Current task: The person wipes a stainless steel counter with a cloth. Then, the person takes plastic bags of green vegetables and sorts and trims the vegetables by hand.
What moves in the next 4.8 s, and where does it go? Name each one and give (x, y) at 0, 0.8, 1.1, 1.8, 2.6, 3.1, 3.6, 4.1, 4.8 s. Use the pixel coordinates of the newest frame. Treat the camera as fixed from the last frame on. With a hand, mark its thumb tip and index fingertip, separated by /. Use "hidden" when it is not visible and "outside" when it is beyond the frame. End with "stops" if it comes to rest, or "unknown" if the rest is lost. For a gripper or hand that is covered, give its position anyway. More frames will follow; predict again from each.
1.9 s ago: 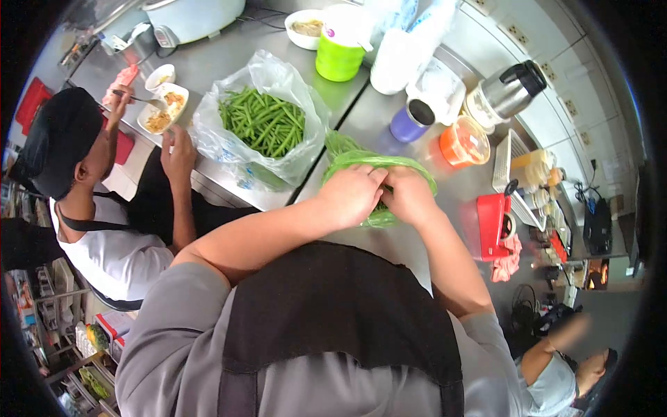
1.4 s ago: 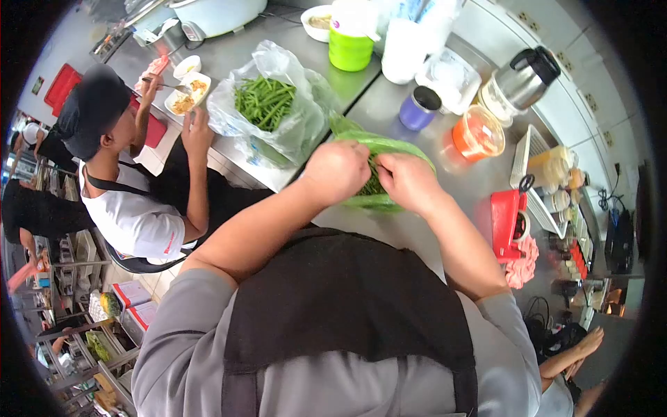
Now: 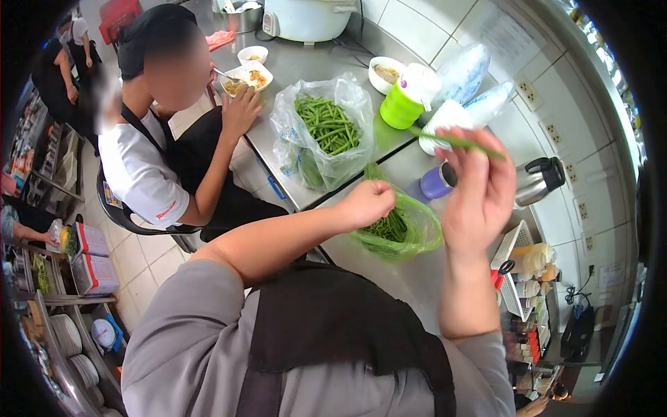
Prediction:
green plastic bag of beans: (396, 224) (387, 214) (386, 215) (386, 227) (384, 220) (419, 284) (375, 396) outside outside
clear plastic bag of beans: (323, 130) (323, 130) (323, 130) (323, 130) (335, 137) (362, 123) (393, 184) outside outside
left hand: (392, 199)/(389, 209) (379, 211)/(385, 189) (379, 205)/(383, 187) (310, 185)/(284, 141) (344, 100)/(354, 90) (359, 63)/(360, 72) (457, 94)/(458, 77) outside unknown
right hand: (474, 156)/(475, 129) (398, 223)/(400, 218) (396, 228)/(398, 218) (406, 280)/(438, 235) (411, 231)/(415, 222) (457, 294)/(462, 286) outside outside outside

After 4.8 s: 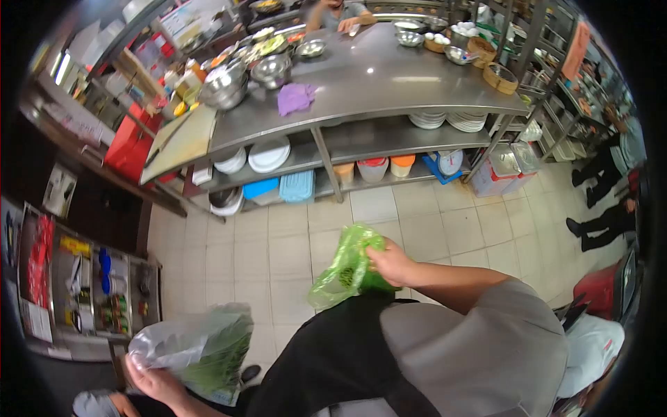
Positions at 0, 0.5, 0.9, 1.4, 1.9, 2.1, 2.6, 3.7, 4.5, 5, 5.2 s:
green plastic bag of beans: (350, 269) (403, 202) (448, 151) (453, 105) (429, 44) (408, 43) (399, 60) stops
clear plastic bag of beans: (203, 352) (237, 168) (315, 89) (347, 46) (357, 50) (350, 58) (356, 45) (330, 62) (335, 64) (343, 46) (352, 44)
left hand: (134, 357)/(137, 348) (186, 137)/(194, 150) (262, 38)/(270, 43) (334, 16)/(333, 22) (345, 25)/(339, 15) (326, 49)/(317, 37) (323, 58)/(319, 52) (344, 69)/(342, 58) (323, 39)/(316, 37) (338, 56)/(331, 50) (324, 71)/(307, 66)
right hand: (362, 248)/(353, 244) (427, 188)/(424, 183) (470, 140)/(466, 137) (471, 95)/(469, 94) (443, 28)/(440, 27) (425, 34)/(421, 34) outside (342, 44)/(340, 43) (368, 70)/(369, 70) (361, 25)/(360, 28) (417, 45)/(410, 35)

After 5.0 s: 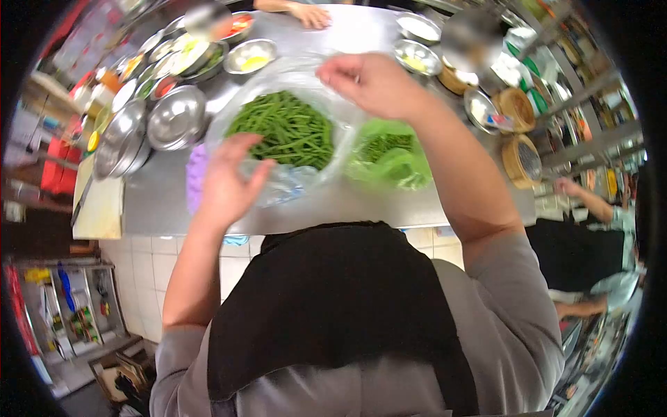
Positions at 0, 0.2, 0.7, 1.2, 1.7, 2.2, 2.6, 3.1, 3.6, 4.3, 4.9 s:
green plastic bag of beans: (389, 156) (389, 156) (394, 154) (385, 173) (393, 178) stops
clear plastic bag of beans: (281, 133) (303, 129) (303, 129) (290, 111) (443, 66) (515, 199) (507, 173) (483, 162) (501, 182) (466, 157) (448, 150)
left hand: (267, 163)/(256, 139) (242, 186)/(214, 161) (277, 122)/(251, 80) (211, 61)/(218, 57) outside (485, 124)/(500, 127) (440, 63)/(449, 71) (384, 71)/(386, 61) (459, 127)/(450, 93) (372, 181)/(399, 138) (354, 189)/(380, 145)
right hand: (334, 79)/(331, 74) (437, 117)/(432, 87) (387, 182)/(380, 163) (388, 198)/(381, 181) (376, 211)/(372, 193) (509, 164)/(524, 155) (520, 175)/(518, 168) (525, 167)/(521, 160) (500, 162)/(529, 141) (449, 180)/(479, 151) (462, 176)/(472, 164)

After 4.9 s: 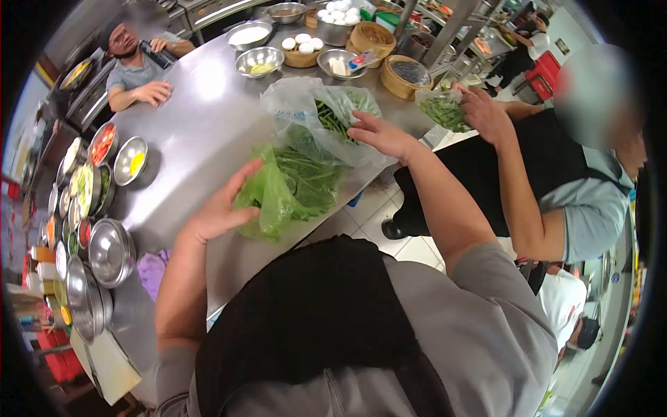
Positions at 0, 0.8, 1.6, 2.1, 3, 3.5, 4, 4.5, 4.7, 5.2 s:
green plastic bag of beans: (290, 190) (220, 205) (173, 259) (168, 275) (168, 275) (168, 275) (168, 275) (168, 275) (149, 262) (173, 262)
clear plastic bag of beans: (323, 121) (296, 123) (179, 224) (205, 218) (204, 210) (218, 210) (216, 185) (206, 185) stops
left hand: (261, 215)/(259, 163) (165, 193)/(171, 191) (149, 307)/(133, 295) (155, 244)/(151, 231) (100, 224)/(99, 213) (153, 201)/(155, 200) (131, 192)/(135, 189) (129, 304)/(117, 290) (144, 297)/(134, 281) (152, 277)/(149, 268)
right hand: (348, 132)/(354, 115) (289, 109)/(283, 111) (153, 201)/(155, 190) (193, 228)/(194, 202) (248, 138)/(242, 144) (277, 163)/(275, 151) (265, 115)/(270, 96) (167, 343)/(157, 336) (157, 317)/(132, 298) (160, 234)/(154, 223)

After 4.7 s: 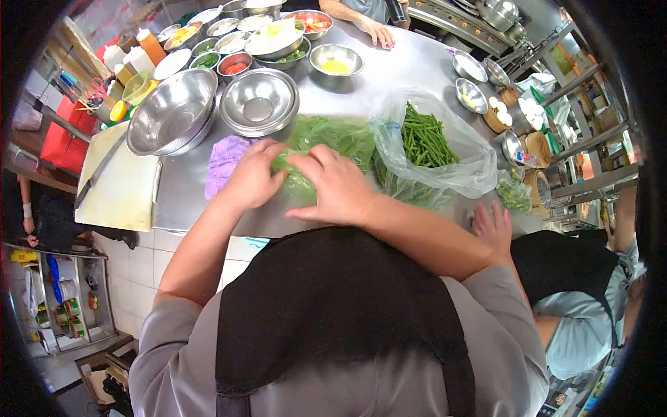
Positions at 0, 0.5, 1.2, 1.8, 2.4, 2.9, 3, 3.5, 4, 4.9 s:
green plastic bag of beans: (323, 149) (342, 171) (323, 167) (331, 170) (334, 164) stops
small bunch of green beans: hidden hidden hidden hidden (333, 190) (337, 196) (339, 196) (300, 167) (290, 156) (287, 150)
left hand: (282, 170)/(286, 148) (325, 163)/(320, 154) (295, 146)/(293, 134) (276, 142)/(264, 128) (335, 164)/(356, 170) (347, 171)/(359, 185) (350, 172)/(362, 188) (294, 139)/(313, 147) (280, 123)/(302, 134) (276, 121)/(293, 129)
right hand: (298, 200)/(293, 161) (371, 142)/(369, 129) (338, 186)/(337, 171) (378, 166)/(375, 161) (352, 208)/(349, 208) (371, 217)/(369, 221) (377, 220)/(372, 223) (357, 173)/(354, 182) (318, 180)/(309, 184) (355, 157)/(348, 162)

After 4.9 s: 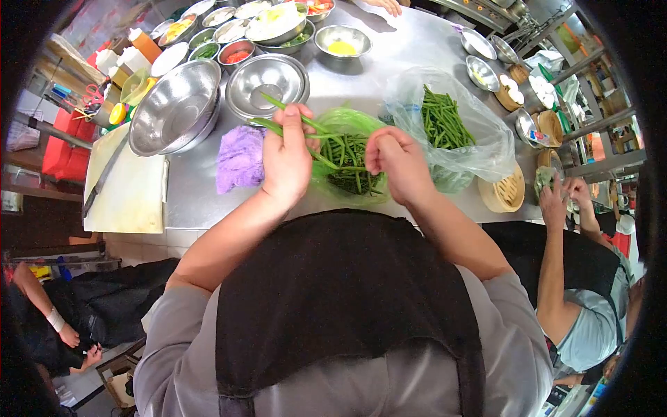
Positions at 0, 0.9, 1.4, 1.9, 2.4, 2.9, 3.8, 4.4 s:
small bunch of green beans: (304, 138) (321, 138) (316, 152) (346, 174) (350, 184) (343, 188) (341, 172) (330, 166)
left hand: (291, 108)/(309, 115) (311, 107)/(326, 118) (338, 156)/(345, 166) (354, 178)/(351, 197) (352, 193)/(348, 205) (349, 199)/(340, 200) (344, 180)/(338, 187) (330, 168)/(323, 190)
right hand: (376, 141)/(369, 147) (357, 171)/(356, 169) (374, 128)/(371, 112) (369, 185)/(374, 181) (367, 179)/(362, 181) (365, 194)/(368, 193) (368, 180)/(364, 175) (366, 173)/(366, 168)

